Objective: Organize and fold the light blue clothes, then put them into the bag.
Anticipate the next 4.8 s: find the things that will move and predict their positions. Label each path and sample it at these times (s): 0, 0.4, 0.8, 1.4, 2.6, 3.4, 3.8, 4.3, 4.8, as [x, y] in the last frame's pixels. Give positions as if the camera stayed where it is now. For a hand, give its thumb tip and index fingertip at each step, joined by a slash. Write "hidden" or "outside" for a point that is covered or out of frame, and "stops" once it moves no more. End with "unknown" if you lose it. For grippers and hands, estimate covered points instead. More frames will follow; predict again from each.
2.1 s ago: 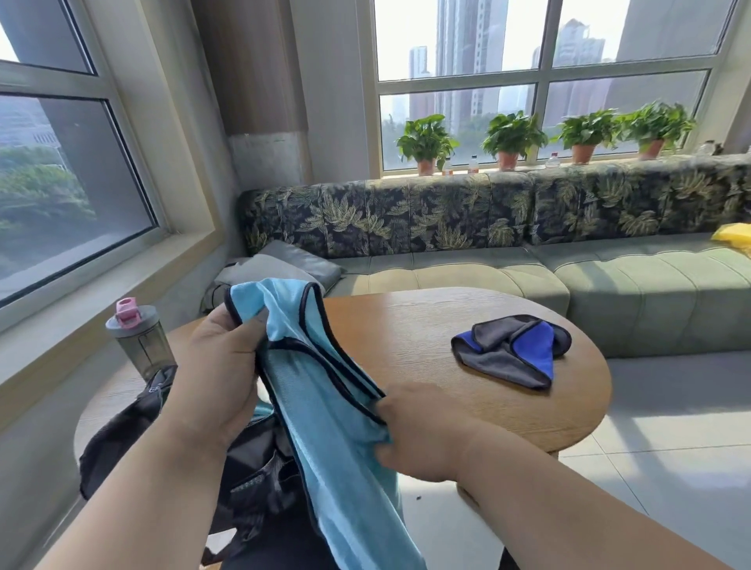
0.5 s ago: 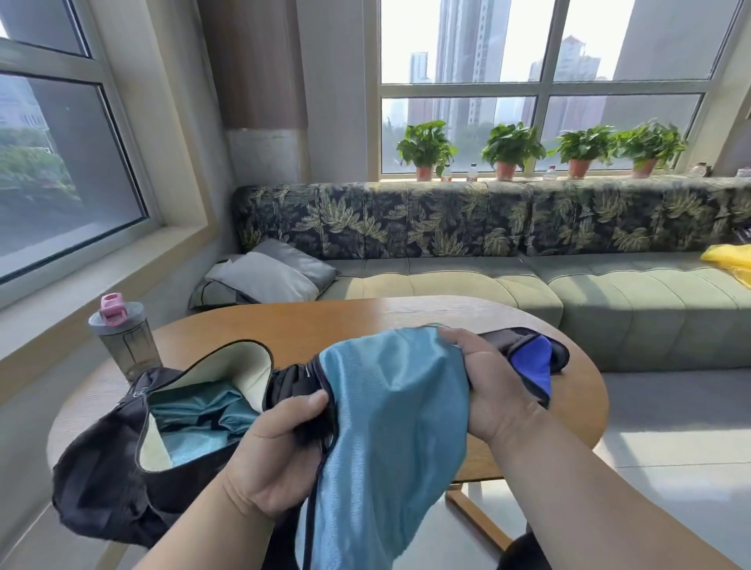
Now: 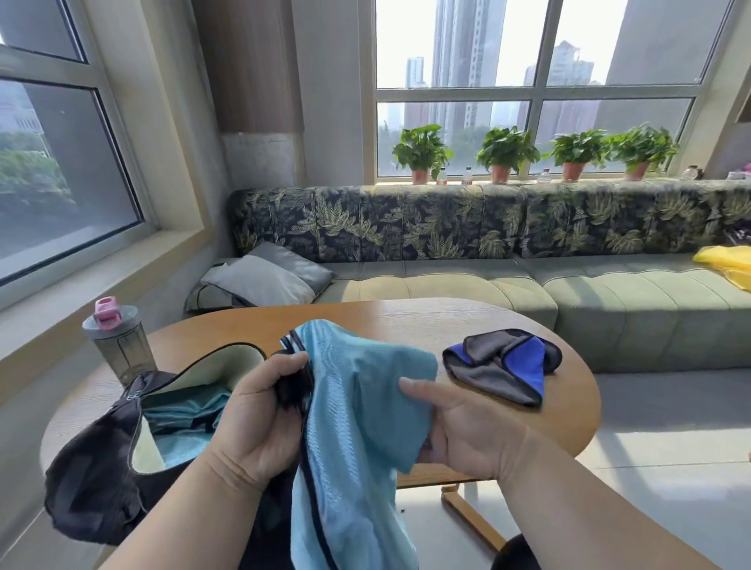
light blue vest with black trim: [352, 435] [365, 439] [400, 399] [401, 453] [395, 447] [417, 443] [427, 443] [450, 440] [418, 441]
left hand: [313, 363]/[344, 349] [304, 351]/[320, 347] [308, 334]/[353, 334] [340, 363]/[368, 365] [344, 387]/[354, 393] [353, 386]/[355, 391] [373, 388]/[387, 406] [394, 403]/[417, 408] [370, 366]/[386, 365]
right hand: [394, 385]/[375, 391] [413, 360]/[386, 356] [435, 323]/[403, 325] [439, 342]/[407, 352] [438, 376]/[427, 379] [448, 363]/[434, 368] [449, 362]/[447, 361] [436, 371]/[450, 368] [462, 366]/[434, 374]

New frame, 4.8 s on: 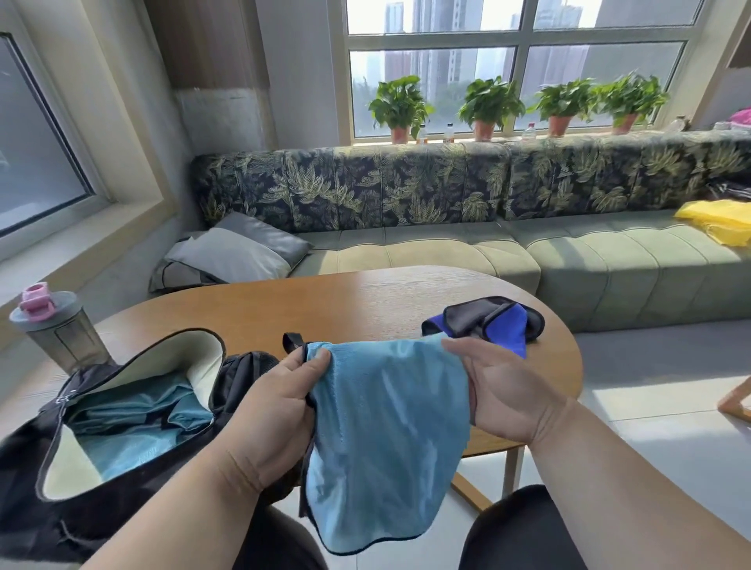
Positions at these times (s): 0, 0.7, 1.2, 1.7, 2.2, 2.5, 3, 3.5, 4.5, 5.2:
light blue vest with black trim: [385, 435] [380, 412] [367, 260] [382, 391] [389, 413] [393, 417] [389, 410] [393, 414] [395, 396] [396, 400]
left hand: [329, 355]/[349, 352] [312, 338]/[312, 324] [306, 214]/[307, 184] [347, 445]/[349, 416] [348, 484]/[350, 438] [336, 468]/[353, 440] [359, 466]/[369, 445] [339, 484]/[351, 466] [352, 343]/[351, 337] [391, 395]/[375, 362]
right hand: [434, 350]/[404, 358] [428, 330]/[421, 342] [415, 180]/[414, 192] [436, 423]/[446, 427] [454, 458]/[461, 457] [462, 452]/[476, 456] [456, 426]/[446, 414] [460, 482]/[446, 448] [446, 351]/[443, 358] [429, 399]/[454, 413]

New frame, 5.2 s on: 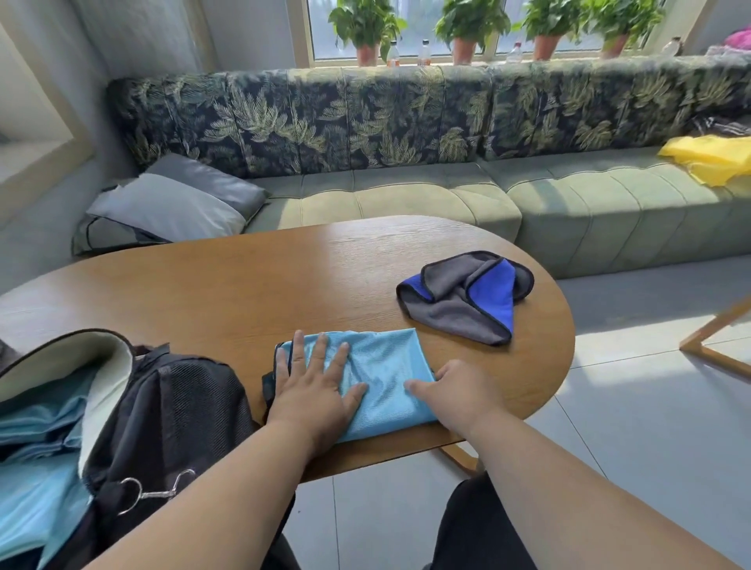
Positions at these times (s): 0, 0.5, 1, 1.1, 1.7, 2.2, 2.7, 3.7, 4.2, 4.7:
light blue vest with black trim: [370, 382] [364, 407] [354, 275] [337, 280] [355, 420] [356, 425] [371, 409] [384, 417] [338, 417] [180, 401]
left hand: [363, 378]/[343, 337] [327, 366]/[316, 344] [227, 343]/[226, 297] [222, 353]/[221, 299] [299, 427]/[322, 384] [351, 480]/[363, 454] [314, 370]/[312, 405] [360, 401]/[336, 420] [305, 392]/[322, 373] [83, 416]/[117, 369]
right hand: [407, 380]/[437, 394] [411, 382]/[410, 356] [394, 235]/[356, 216] [383, 270]/[342, 247] [403, 462]/[354, 431] [397, 439]/[385, 437] [391, 364]/[401, 354] [400, 395]/[400, 356] [359, 416]/[361, 363] [228, 395]/[214, 370]

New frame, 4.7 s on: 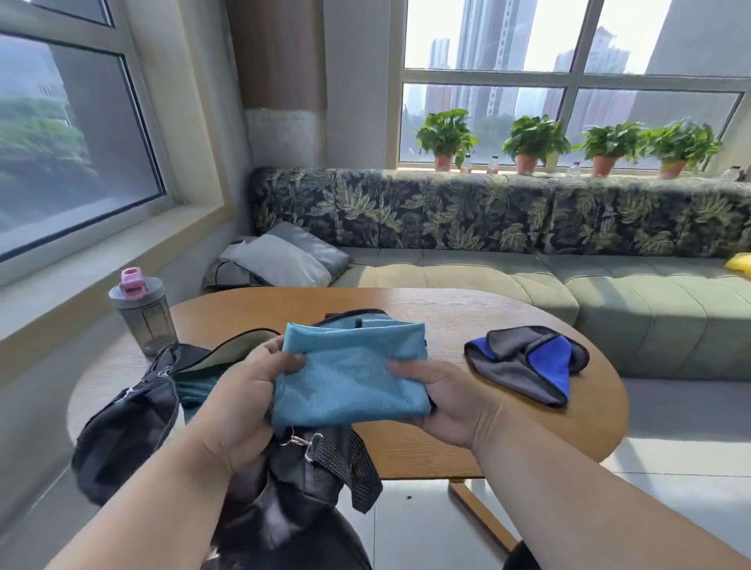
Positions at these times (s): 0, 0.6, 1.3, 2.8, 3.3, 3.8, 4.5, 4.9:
light blue vest with black trim: [351, 371] [215, 385] [224, 391] [230, 385] [232, 384] [234, 383] [251, 377] [210, 365]
black duffel bag with cream lining: [199, 447] [199, 447] [263, 455] [257, 445] [255, 440] [254, 441] [253, 440] [246, 446]
left hand: [306, 365]/[316, 346] [177, 365]/[181, 366] [194, 369]/[205, 369] [199, 332]/[200, 334] unknown
right hand: [383, 371]/[367, 359] [246, 351]/[241, 368] [315, 381]/[320, 396] [271, 341]/[288, 334] [295, 321]/[281, 319] [302, 325]/[290, 322] [295, 350]/[304, 338] [340, 363]/[332, 363]

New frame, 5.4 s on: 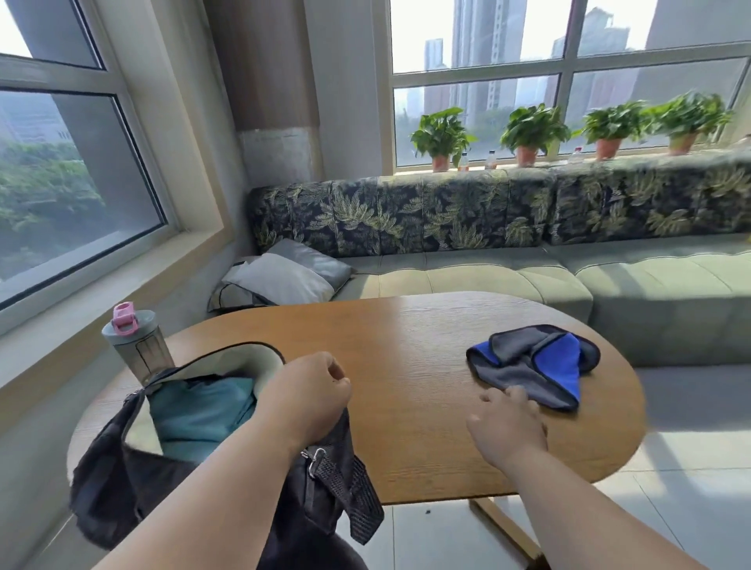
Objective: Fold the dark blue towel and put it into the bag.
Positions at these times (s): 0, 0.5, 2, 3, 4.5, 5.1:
dark blue and gray towel: [534, 363] [531, 363] [464, 417] [446, 417] [454, 427] [450, 449]
left hand: [343, 377]/[341, 382] [394, 399]/[394, 399] [383, 425]/[388, 430] [366, 411]/[372, 418] [388, 464]/[404, 429] [373, 415]/[384, 392]
right hand: [472, 410]/[481, 398] [525, 407]/[530, 397] [537, 419]/[524, 414] [541, 425]/[526, 436] [507, 479]/[507, 447] [551, 469]/[537, 466]

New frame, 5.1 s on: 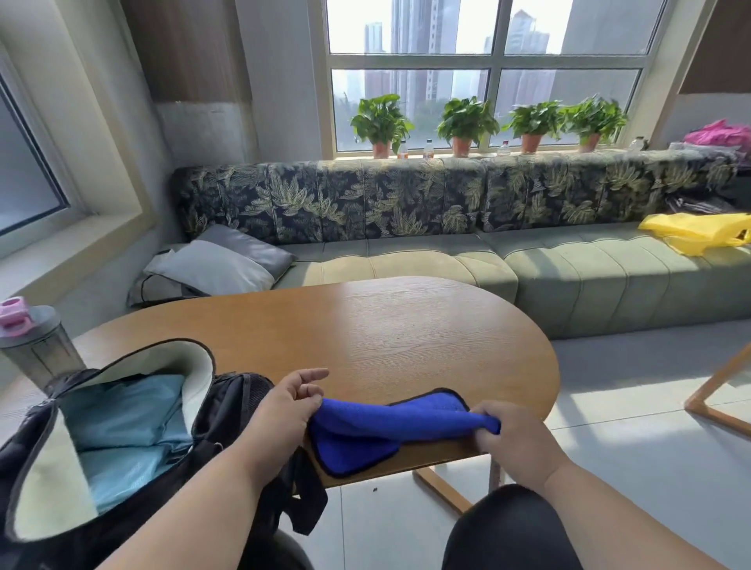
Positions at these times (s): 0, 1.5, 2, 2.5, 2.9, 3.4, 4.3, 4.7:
dark blue and gray towel: [393, 427] [405, 418] [418, 396] [411, 385] [379, 268] [376, 404] [377, 405] [383, 413]
left hand: [317, 400]/[327, 377] [349, 431]/[345, 402] [365, 384]/[355, 343] [368, 306]/[376, 318] [332, 219]/[341, 222] [328, 460]/[344, 471] [345, 454]/[354, 436] [328, 452]/[344, 447]
right hand: [482, 434]/[470, 433] [466, 406]/[464, 401] [442, 351]/[427, 349] [411, 320]/[435, 327] [418, 236]/[444, 232] [425, 446]/[427, 441] [427, 425]/[413, 420] [434, 455]/[431, 449]

